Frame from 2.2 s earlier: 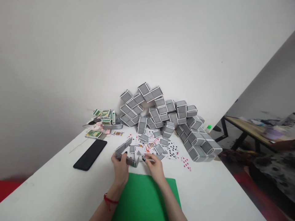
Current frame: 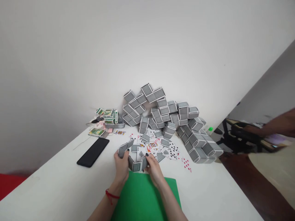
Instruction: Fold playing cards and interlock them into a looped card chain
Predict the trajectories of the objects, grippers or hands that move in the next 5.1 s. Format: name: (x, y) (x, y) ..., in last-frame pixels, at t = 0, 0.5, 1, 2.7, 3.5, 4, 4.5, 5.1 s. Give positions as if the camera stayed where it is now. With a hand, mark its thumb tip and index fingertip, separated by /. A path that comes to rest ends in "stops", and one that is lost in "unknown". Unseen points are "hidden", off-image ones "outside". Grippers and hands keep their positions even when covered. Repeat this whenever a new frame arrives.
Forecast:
chain of interlocked folded playing cards: (131, 157) (130, 157) (130, 158) (138, 157) (138, 154) (132, 149) (130, 149) (128, 148)
right hand: (146, 156)/(144, 156) (147, 156)/(146, 161) (147, 157)/(146, 160) (137, 178)/(142, 156) (140, 173)/(145, 154) (160, 150)/(159, 145) (152, 151)/(152, 142) (153, 149)/(153, 151)

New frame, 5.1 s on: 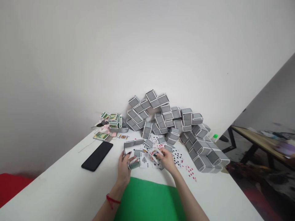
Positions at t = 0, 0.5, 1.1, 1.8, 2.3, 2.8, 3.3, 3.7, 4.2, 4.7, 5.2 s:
chain of interlocked folded playing cards: (132, 153) (134, 155) (134, 156) (134, 156) (133, 156) (134, 157) (137, 159) (137, 157) (135, 157) (135, 157) (138, 159)
folded face card with gray back: (155, 156) (148, 165) (146, 171) (150, 168) (149, 168) (146, 170) (146, 171) (147, 166) (145, 167) hidden hidden
left hand: (130, 155)/(127, 152) (132, 156)/(131, 154) (131, 157)/(131, 156) (131, 157)/(130, 157) (130, 157)/(130, 156) (131, 157)/(131, 153) (135, 158)/(132, 153) (135, 159)/(134, 153) (132, 158)/(129, 154) (133, 164)/(129, 154) (135, 165)/(132, 153)
right hand: (157, 155)/(157, 157) (151, 166)/(147, 168) (149, 174)/(149, 174) (155, 169)/(156, 168) (156, 170)/(156, 171) (156, 173)/(151, 176) (153, 172)/(148, 174) (149, 169)/(148, 169) (148, 169)/(149, 160) (138, 175)/(143, 159) (142, 176)/(141, 180)

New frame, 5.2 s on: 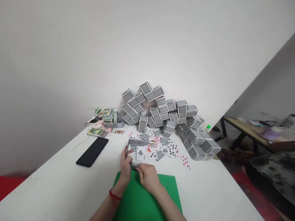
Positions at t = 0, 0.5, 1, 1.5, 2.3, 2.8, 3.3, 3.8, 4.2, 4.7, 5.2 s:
chain of interlocked folded playing cards: (134, 152) (127, 151) (122, 148) (125, 148) (132, 152) (131, 152) stops
folded gray-backed playing card: (133, 148) (133, 148) (134, 147) (138, 140) (141, 154) (139, 155) (138, 157) hidden hidden hidden hidden
left hand: (131, 158)/(128, 147) (125, 153)/(123, 146) (122, 151)/(117, 146) (125, 151)/(121, 146) (131, 154)/(125, 144) (129, 152)/(123, 145) (127, 152)/(121, 145) (127, 153)/(120, 145) (126, 152)/(118, 145) (127, 152)/(120, 145) (128, 153)/(121, 145)
right hand: (138, 168)/(138, 172) (134, 171)/(134, 157) (137, 150)/(134, 146) (139, 145)/(140, 136) (143, 149)/(144, 147) (142, 149)/(144, 147) (136, 160)/(139, 145) (132, 171)/(140, 146) (135, 170)/(135, 154) (135, 171)/(133, 154) (137, 170)/(132, 157)

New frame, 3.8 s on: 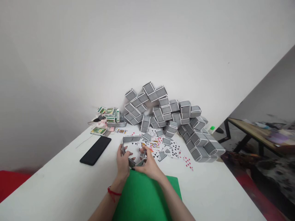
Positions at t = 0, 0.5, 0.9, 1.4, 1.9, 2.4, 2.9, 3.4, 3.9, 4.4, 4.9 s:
chain of interlocked folded playing cards: (132, 151) (131, 151) (131, 152) (132, 152) (134, 152) (136, 151) (136, 149) (129, 145) (128, 146) (129, 147) (132, 149)
folded ace of spades card: (143, 153) (143, 153) (143, 153) (143, 153) (143, 153) (143, 153) (143, 153) (143, 153) (141, 157) (147, 153) (148, 150)
left hand: (130, 152)/(122, 144) (129, 152)/(121, 144) (129, 152)/(122, 144) (130, 152)/(124, 144) (129, 149)/(127, 143) (131, 153)/(129, 146) (128, 151)/(130, 144) (121, 149)/(122, 142) (120, 149)/(122, 144) (122, 150)/(125, 145) (125, 151)/(130, 145)
right hand: (134, 170)/(142, 146) (137, 170)/(137, 153) (138, 170)/(136, 154) (139, 170)/(134, 156) (140, 168)/(137, 154) (134, 168)/(139, 153) (152, 155)/(155, 144) (142, 164)/(142, 149) (145, 156)/(147, 152) (154, 151)/(150, 150) (153, 150)/(155, 149)

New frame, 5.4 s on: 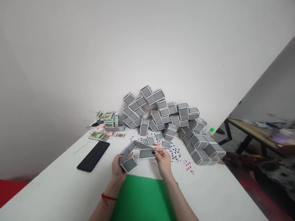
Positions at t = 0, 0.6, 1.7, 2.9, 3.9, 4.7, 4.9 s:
chain of interlocked folded playing cards: (131, 153) (132, 153) (134, 157) (136, 157) (139, 159) stops
folded ace of spades card: (147, 153) (143, 158) (142, 163) (136, 162) (144, 167) (144, 171) (144, 171)
right hand: (153, 153)/(155, 153) (150, 156)/(151, 156) (149, 160)/(148, 160) (137, 170)/(143, 152) (145, 170)/(140, 165) (143, 174)/(138, 166) (142, 171)/(137, 168)

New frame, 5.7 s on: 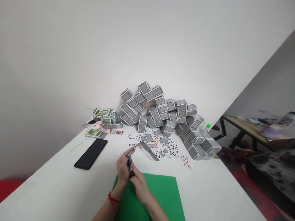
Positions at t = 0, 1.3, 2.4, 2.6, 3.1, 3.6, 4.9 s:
chain of interlocked folded playing cards: (136, 155) (129, 147) (127, 147) (129, 148) (130, 149) (134, 150) (141, 155)
folded gray-backed playing card: (159, 155) hidden (153, 150) (152, 155) (146, 156) (146, 155) (149, 164)
left hand: (129, 156)/(133, 150) (119, 153)/(121, 145) (118, 153)/(117, 146) (120, 153)/(118, 147) (121, 153)/(119, 147) (123, 153)/(122, 146) (129, 153)/(131, 147)
right hand: (130, 175)/(128, 160) (150, 153)/(149, 149) (156, 149)/(155, 150) (155, 156)/(154, 157) (149, 158)/(147, 157) (148, 159)/(148, 155) (146, 165)/(142, 161)

